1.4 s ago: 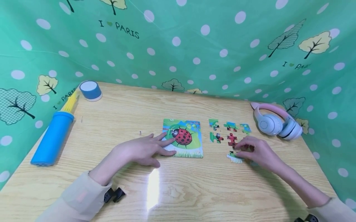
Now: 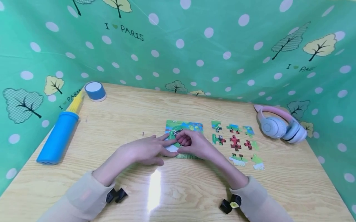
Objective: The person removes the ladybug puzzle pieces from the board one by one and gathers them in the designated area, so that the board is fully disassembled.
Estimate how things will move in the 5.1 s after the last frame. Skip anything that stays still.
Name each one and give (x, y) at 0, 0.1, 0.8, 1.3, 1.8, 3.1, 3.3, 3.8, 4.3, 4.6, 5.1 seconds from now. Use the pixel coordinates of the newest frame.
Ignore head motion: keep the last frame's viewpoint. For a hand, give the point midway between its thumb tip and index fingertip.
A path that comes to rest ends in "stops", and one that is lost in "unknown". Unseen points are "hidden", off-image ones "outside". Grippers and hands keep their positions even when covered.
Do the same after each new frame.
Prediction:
green and white puzzle corner piece: (172, 150) (172, 150) (172, 150) (171, 150) (171, 150) (173, 149) (173, 149) (181, 144) (217, 147) (219, 153) (218, 154)
right hand: (174, 146) (174, 146) (173, 147) (172, 148) (172, 148) (172, 147) (171, 146) (182, 139) (217, 142) (218, 149) (217, 150)

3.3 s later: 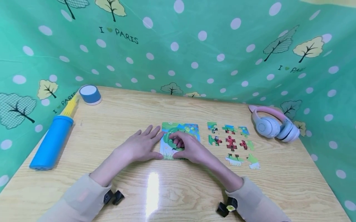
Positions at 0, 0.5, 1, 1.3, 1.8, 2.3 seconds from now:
green and white puzzle corner piece: (170, 150) (178, 145) (213, 148) (215, 154) stops
right hand: (168, 148) (178, 140) (213, 143) (214, 150) (214, 150) (216, 147)

